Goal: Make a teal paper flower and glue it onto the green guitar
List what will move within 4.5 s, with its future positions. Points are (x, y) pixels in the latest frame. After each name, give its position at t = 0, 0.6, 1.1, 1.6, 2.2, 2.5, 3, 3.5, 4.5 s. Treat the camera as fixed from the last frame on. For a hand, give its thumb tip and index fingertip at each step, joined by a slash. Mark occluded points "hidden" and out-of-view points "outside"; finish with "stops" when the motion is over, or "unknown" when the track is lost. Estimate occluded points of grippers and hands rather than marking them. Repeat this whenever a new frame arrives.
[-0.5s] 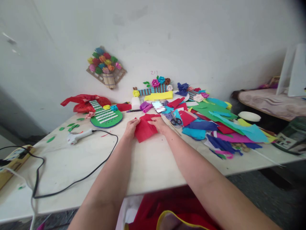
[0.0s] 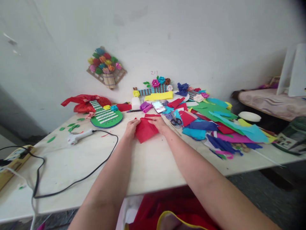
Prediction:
right hand: (148, 121)/(146, 118) (149, 122)/(145, 119) (150, 122)/(145, 120) (146, 122)/(145, 122) (146, 123)/(144, 120) (146, 122)/(146, 123) (147, 120)/(149, 124) (147, 121)/(151, 125) (144, 129)/(152, 127)

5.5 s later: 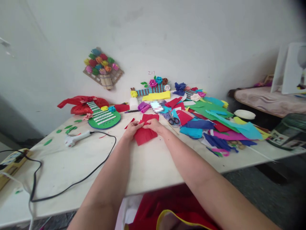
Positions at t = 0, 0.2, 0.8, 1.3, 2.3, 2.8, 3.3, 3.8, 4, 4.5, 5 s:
red crepe paper sheet: (144, 134) (144, 135) (145, 133) (146, 133) (147, 135) (146, 130) (142, 122) (143, 123) (144, 125) stops
left hand: (144, 124)/(140, 126) (144, 124)/(140, 126) (143, 123)/(141, 126) (145, 125)/(144, 126) (147, 129)/(145, 129) (144, 123)/(143, 124) (136, 116)/(136, 117) (139, 118)/(137, 118) (140, 119)/(138, 120) (141, 120)/(137, 124) (138, 119)/(137, 123)
right hand: (142, 127)/(149, 127) (142, 127)/(149, 127) (144, 121)/(147, 125) (145, 121)/(147, 124) (144, 123)/(145, 124) (148, 116)/(147, 120) (145, 118)/(144, 119) (144, 123)/(147, 121) (144, 125)/(148, 123) (145, 121)/(149, 123) (145, 120)/(149, 124)

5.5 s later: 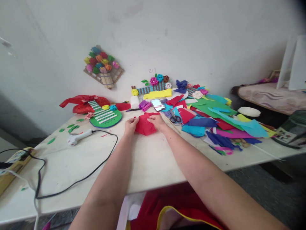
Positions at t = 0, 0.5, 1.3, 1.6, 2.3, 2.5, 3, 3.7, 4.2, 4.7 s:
right hand: (146, 120)/(148, 121) (145, 120)/(144, 117) (146, 122)/(141, 120) (146, 123)/(141, 121) (145, 122)/(141, 122) (145, 123)/(141, 122) (145, 123)/(141, 123) (145, 124)/(141, 123) (146, 117)/(143, 119) (144, 121)/(150, 124)

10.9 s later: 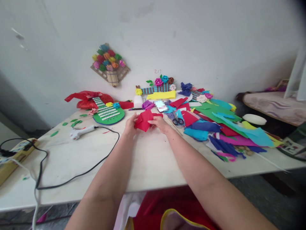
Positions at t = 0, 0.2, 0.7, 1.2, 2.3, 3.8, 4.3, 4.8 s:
red crepe paper sheet: (144, 121) (145, 121) (146, 124) (148, 125) stops
left hand: (138, 113)/(139, 116) (142, 117)/(140, 119) (144, 119)/(141, 121) (144, 121)/(141, 122) (143, 122)/(143, 119) (147, 122)/(145, 117) stops
right hand: (147, 121)/(149, 122) (148, 120)/(149, 122) (149, 121)/(152, 122) (151, 120)/(154, 122) (153, 121)/(150, 118) (152, 116)/(151, 120) stops

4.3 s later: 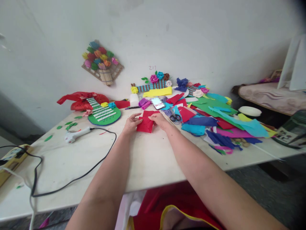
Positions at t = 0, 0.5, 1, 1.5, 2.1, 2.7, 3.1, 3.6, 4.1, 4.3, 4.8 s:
left hand: (144, 120)/(142, 114) (144, 120)/(142, 116) (144, 120)/(143, 118) (143, 117)/(140, 121) (145, 120)/(143, 122) (145, 119)/(145, 119) (145, 120)/(145, 120) (144, 120)/(145, 120) (142, 117)/(142, 118) stops

